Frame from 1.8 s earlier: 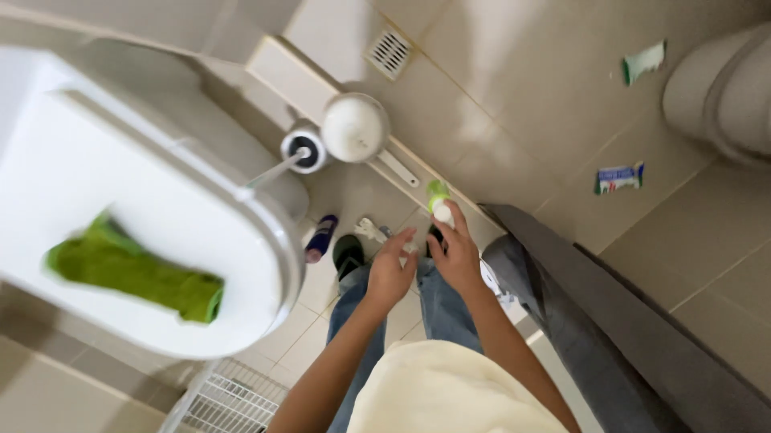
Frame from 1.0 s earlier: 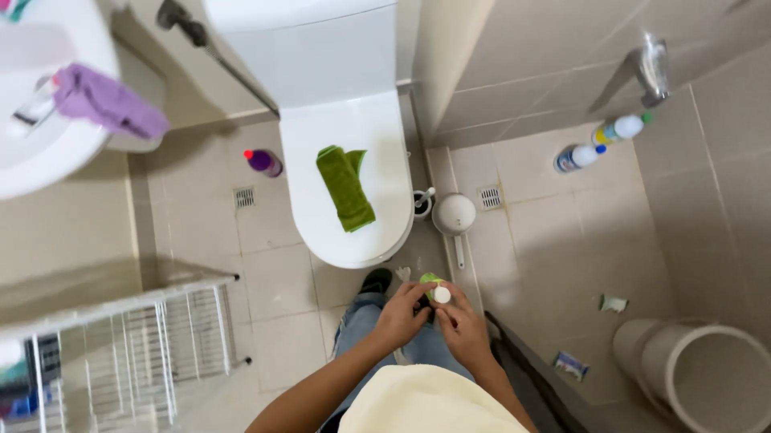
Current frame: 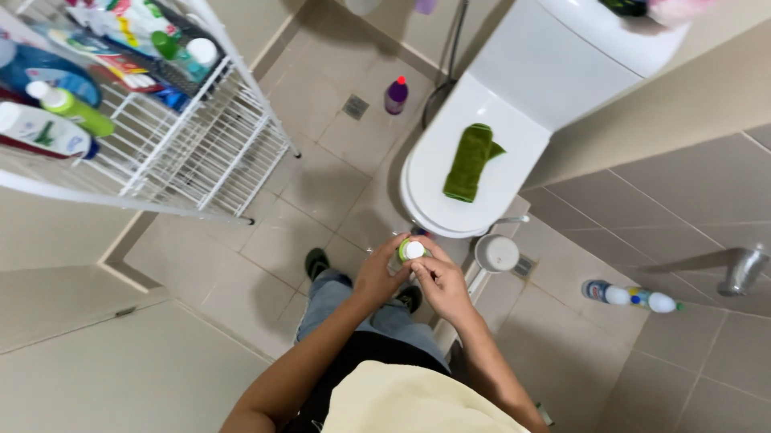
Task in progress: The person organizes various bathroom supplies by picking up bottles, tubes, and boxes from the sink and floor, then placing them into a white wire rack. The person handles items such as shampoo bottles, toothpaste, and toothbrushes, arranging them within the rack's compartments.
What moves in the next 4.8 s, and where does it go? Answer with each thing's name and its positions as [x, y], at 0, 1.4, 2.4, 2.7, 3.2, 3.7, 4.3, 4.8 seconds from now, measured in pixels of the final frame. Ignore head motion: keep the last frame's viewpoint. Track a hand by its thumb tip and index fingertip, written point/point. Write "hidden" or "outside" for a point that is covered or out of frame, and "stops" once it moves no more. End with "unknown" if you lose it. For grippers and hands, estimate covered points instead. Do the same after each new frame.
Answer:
small green bottle with white cap: [410, 251] [110, 118] [98, 117] [106, 122] [108, 123] [100, 123] [86, 116] [64, 110]
small green bottle with white cap: [72, 109] [72, 109] [72, 109] [72, 109] [78, 98] [83, 89] [77, 89] [87, 85]
left hand: [412, 268]/[407, 236] [138, 138]/[99, 132] [131, 144]/[114, 141] [111, 129]/[77, 125] [109, 122]/[75, 115] [104, 122]/[71, 115] [94, 130]/[60, 118] [86, 141]/[58, 133]
right hand: [414, 265]/[404, 266] [98, 120]/[89, 98] [83, 121]/[93, 101] [114, 105]/[94, 92] [70, 96]/[47, 83] [57, 81]/[54, 68] [88, 96]/[43, 81] [45, 108]/[38, 92]

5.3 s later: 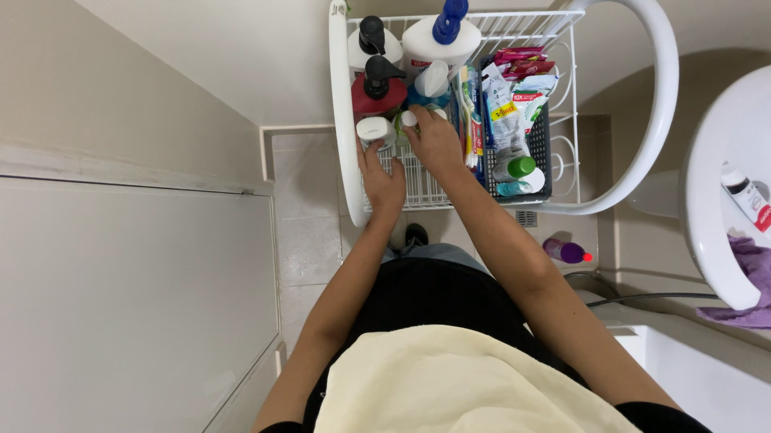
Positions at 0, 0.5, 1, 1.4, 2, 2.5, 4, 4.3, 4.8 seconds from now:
left hand: [393, 158]/[384, 140] [402, 168]/[386, 141] [427, 231]/[430, 211] [449, 288]/[450, 281] [492, 410]/[469, 408] [478, 415]/[452, 417] [503, 382]/[511, 371] [540, 355]/[550, 347] [749, 312]/[764, 308]
right hand: [406, 127]/[411, 107] [437, 144]/[439, 130] [429, 228]/[435, 229] [456, 286]/[461, 299] [494, 423]/outside outside outside [545, 422]/[554, 417] [682, 360]/[693, 356]

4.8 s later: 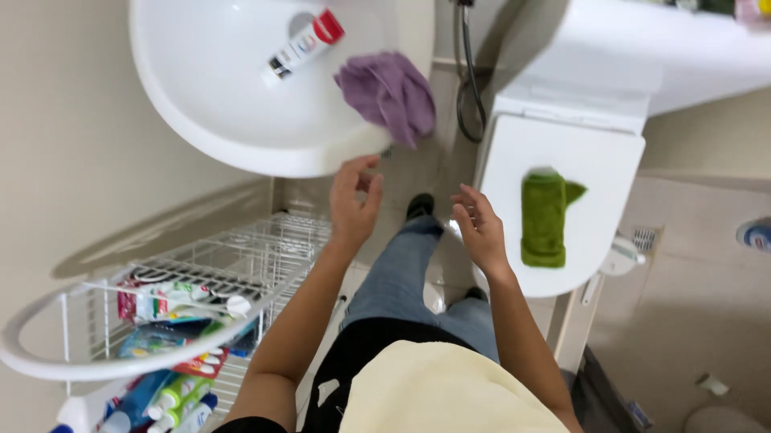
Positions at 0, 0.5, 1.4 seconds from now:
red and white Colgate toothpaste tube: [306, 45] [306, 45] [292, 79]
left hand: [378, 175]/[377, 157] [297, 97]/[276, 68] [302, 141]/[302, 132]
right hand: [458, 207]/[462, 186] [366, 146]/[364, 118] [332, 31]/[329, 5]

